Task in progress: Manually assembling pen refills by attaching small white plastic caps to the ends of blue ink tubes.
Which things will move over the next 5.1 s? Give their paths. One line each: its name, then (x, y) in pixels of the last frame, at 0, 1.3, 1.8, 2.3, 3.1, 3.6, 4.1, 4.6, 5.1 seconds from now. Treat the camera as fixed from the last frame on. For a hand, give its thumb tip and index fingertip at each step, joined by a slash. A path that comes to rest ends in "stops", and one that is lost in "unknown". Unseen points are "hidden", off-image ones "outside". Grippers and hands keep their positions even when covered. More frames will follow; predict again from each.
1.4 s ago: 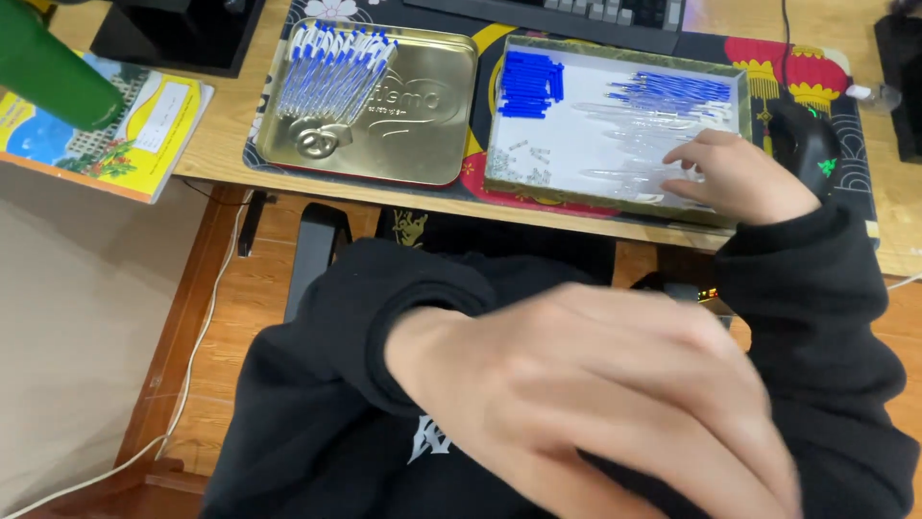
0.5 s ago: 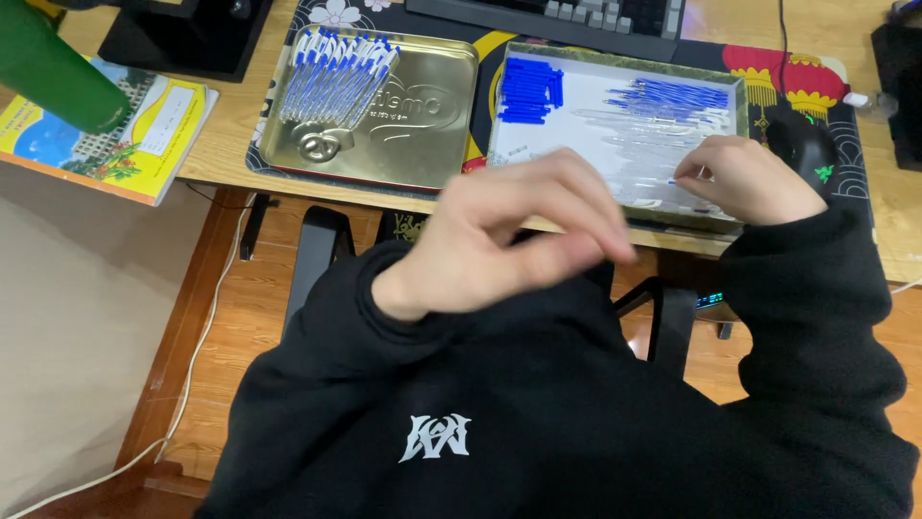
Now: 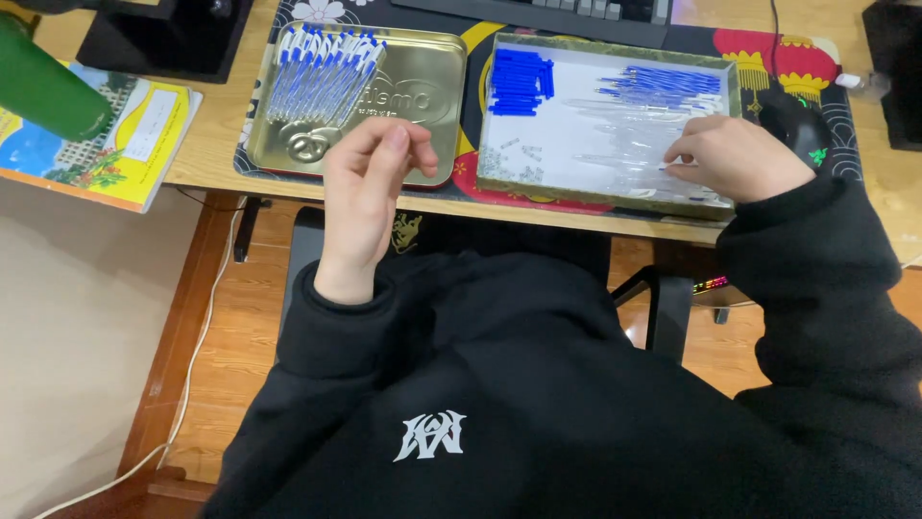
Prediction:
clear pen barrel with white clip: (648, 167) (493, 149) (486, 151) (498, 153) (481, 147) (473, 144) (482, 158) (476, 166) (476, 163)
left hand: (403, 133)/(427, 138) (491, 165)/(496, 138) (473, 158)/(481, 134) (488, 166)/(494, 143) (478, 161)/(478, 137) (470, 155)/(470, 133) (488, 165)/(486, 148) (495, 167)/(492, 162) (492, 165)/(492, 161)
right hand: (668, 171)/(670, 162) (551, 142)/(543, 125) (542, 138)/(544, 145) (534, 142)/(518, 130) (543, 127)/(534, 125) (528, 151)/(526, 152) (528, 126)/(513, 125) (507, 143)/(500, 143) (535, 124)/(523, 108)

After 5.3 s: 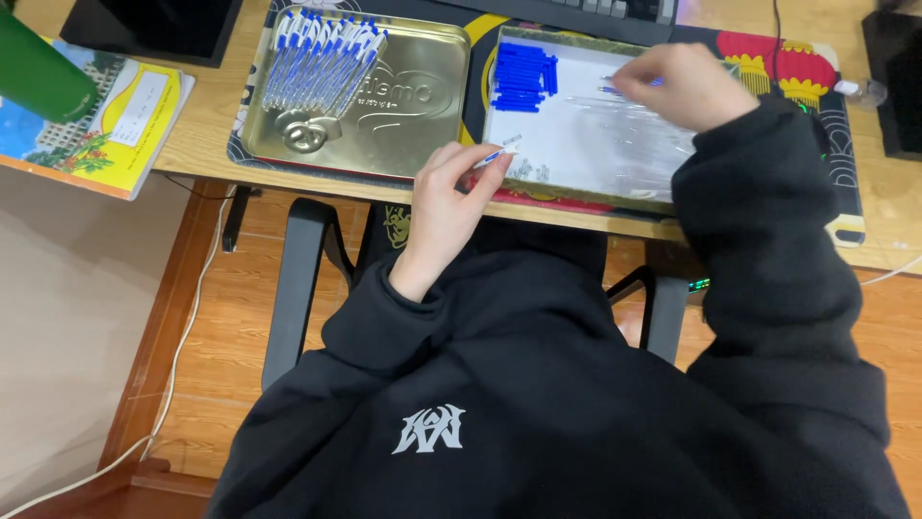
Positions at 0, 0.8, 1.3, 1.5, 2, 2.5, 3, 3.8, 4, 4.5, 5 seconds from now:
clear pen barrel with white clip: (490, 157) (484, 159) (491, 158) (490, 158) (488, 167) (494, 166) (475, 158) (472, 152) (482, 153) (479, 163) (493, 164)
thin blue ink refill: hidden (651, 48) (633, 46) (634, 71) (584, 105) (543, 134) hidden hidden hidden hidden hidden
short blue plastic plunger: hidden hidden hidden hidden hidden hidden hidden (509, 149) (520, 143) (544, 125) (544, 136)
left hand: (507, 161)/(507, 156) (504, 161)/(502, 158) (501, 164)/(510, 144) (501, 166)/(508, 148) (503, 172)/(511, 151) (506, 172)/(512, 153) (490, 157)/(496, 145) (484, 153)/(485, 136) (495, 166)/(492, 141) (496, 162)/(494, 141) (504, 168)/(507, 146)
right hand: (620, 82)/(619, 77) (677, 71)/(683, 56) (624, 76)/(608, 73) (633, 63)/(624, 62) (617, 86)/(609, 82) (554, 122)/(545, 115) (530, 104)/(530, 87) (520, 149)/(517, 141) (529, 140)/(527, 129) (528, 129)/(524, 120) (526, 139)/(528, 125)

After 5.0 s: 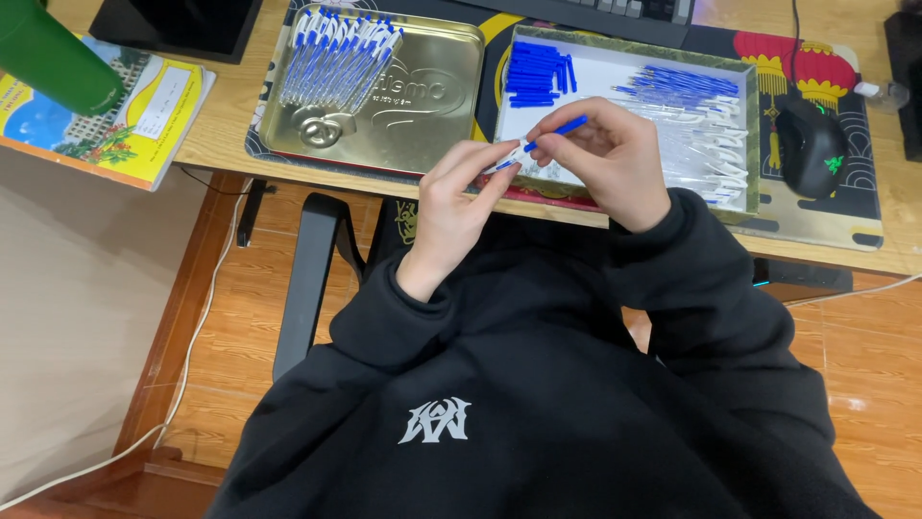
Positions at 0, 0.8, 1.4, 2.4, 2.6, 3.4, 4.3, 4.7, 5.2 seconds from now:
clear pen barrel with white clip: (504, 161) (506, 163) (514, 170) (527, 164) (524, 178) (534, 180) (542, 184) stops
short blue plastic plunger: (556, 134) (555, 147) (551, 158) (550, 155) hidden hidden (575, 179) hidden hidden
left hand: (515, 166)/(519, 144) (518, 168)/(518, 148) (522, 175)/(523, 152) (522, 174)/(529, 150) (536, 187)/(540, 165) (541, 189)/(543, 168) (545, 195)/(541, 173) (551, 194)/(552, 173) (545, 190)/(550, 171)
right hand: (538, 137)/(540, 123) (538, 153)/(533, 142) (525, 160)/(538, 79) (559, 149)/(562, 88) (550, 158)/(556, 91) (547, 172)/(556, 104) (590, 156)/(594, 92) (563, 171)/(569, 103) (549, 184)/(561, 108)

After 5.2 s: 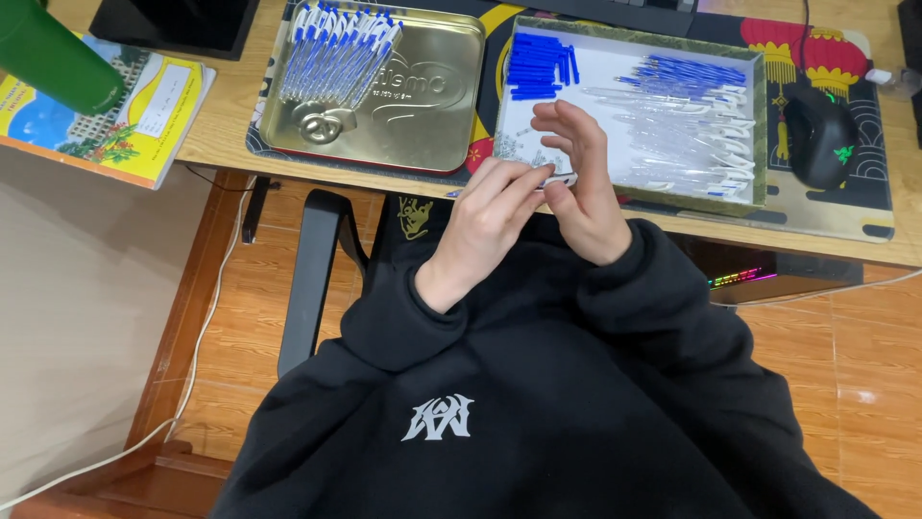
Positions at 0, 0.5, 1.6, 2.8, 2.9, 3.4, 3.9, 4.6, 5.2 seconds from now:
clear pen barrel with white clip: (545, 182) (547, 181) (389, 49) (380, 68) stops
clear pen barrel with white clip: hidden hidden hidden (624, 130) (602, 141) (456, 129) (474, 122) (511, 162) (519, 168)
left hand: (545, 187)/(550, 167) (540, 186)/(547, 166) (440, 87)/(400, 55) (556, 162)/(556, 107) (561, 169)/(568, 123) (470, 132)/(459, 126) (488, 145)/(473, 135) (534, 170)/(526, 156) (537, 173)/(528, 162)
right hand: (549, 181)/(561, 103) (533, 177)/(545, 108) (664, 120)/(672, 112) (639, 126)/(647, 105) (608, 143)/(626, 125) (593, 83)/(594, 78) (524, 132)/(523, 126) (542, 154)/(533, 147) (554, 163)/(544, 155)

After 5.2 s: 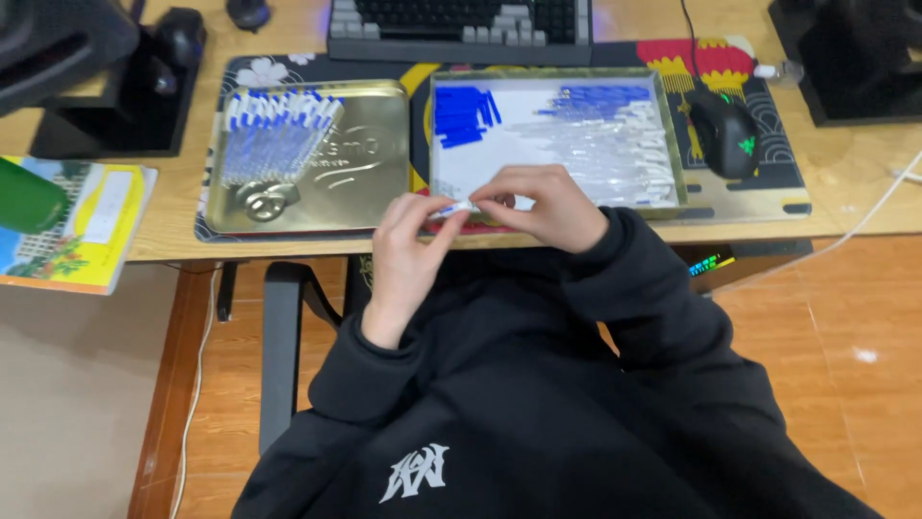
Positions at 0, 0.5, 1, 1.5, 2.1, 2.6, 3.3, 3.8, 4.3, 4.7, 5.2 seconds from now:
clear pen barrel with white clip: (448, 212) (455, 217) (452, 215) (462, 217) (460, 213) (439, 218) (443, 223) (431, 221) (429, 218) (436, 216) (438, 218)
thin blue ink refill: hidden hidden hidden hidden hidden (572, 137) (517, 178) (495, 176) hidden hidden hidden
left hand: (466, 213)/(455, 205) (473, 221)/(466, 209) (467, 220)/(463, 208) (474, 222)/(472, 213) (473, 220)/(470, 209) (468, 216)/(451, 218) (467, 222)/(470, 205) (456, 215)/(456, 202) stops
right hand: (478, 202)/(468, 196) (486, 207)/(474, 201) (502, 182)/(495, 164) (580, 107)/(594, 101) (590, 102)/(598, 92) (568, 125)/(554, 114) (486, 194)/(484, 188) (466, 195)/(461, 186) (499, 118)/(499, 108) stops

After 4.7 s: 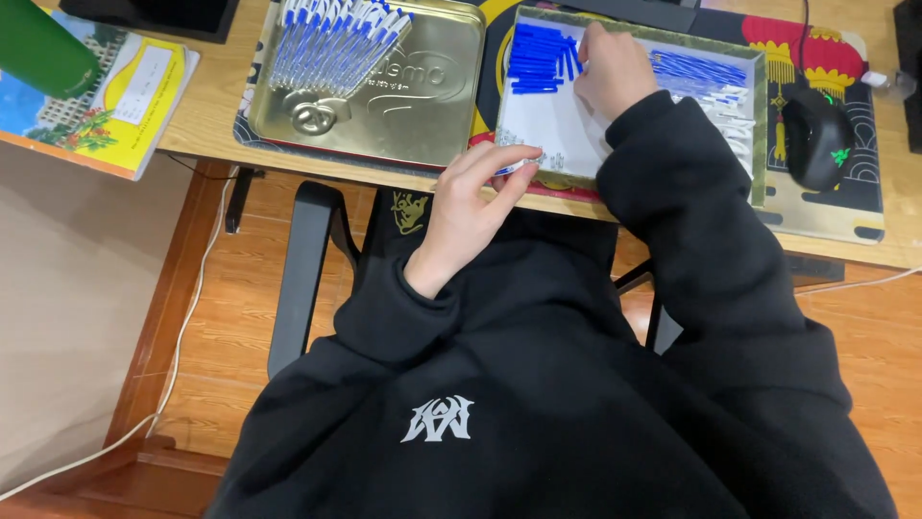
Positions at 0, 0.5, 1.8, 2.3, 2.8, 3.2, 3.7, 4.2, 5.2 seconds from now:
clear pen barrel with white clip: (513, 167) (515, 170) (519, 181) (519, 180) (515, 175) (524, 177) (532, 166) (530, 156) (438, 62)
short blue plastic plunger: (576, 58) (575, 54) (571, 159) (565, 166) (554, 165) (550, 169) (551, 159) (547, 149) (453, 41)
left hand: (531, 169)/(537, 158) (536, 172)/(542, 161) (541, 180)/(546, 161) (539, 179)/(543, 160) (536, 177)/(542, 150) (541, 180)/(547, 153) (536, 176)/(542, 148) (537, 170)/(541, 141) (434, 85)/(437, 40)
right hand: (575, 77)/(580, 63) (580, 73)/(580, 70) (559, 158)/(551, 166) (548, 168)/(545, 160) (568, 160)/(563, 151) (562, 166)/(558, 159) (548, 167)/(546, 147) (583, 162)/(592, 113) (658, 134)/(701, 75)

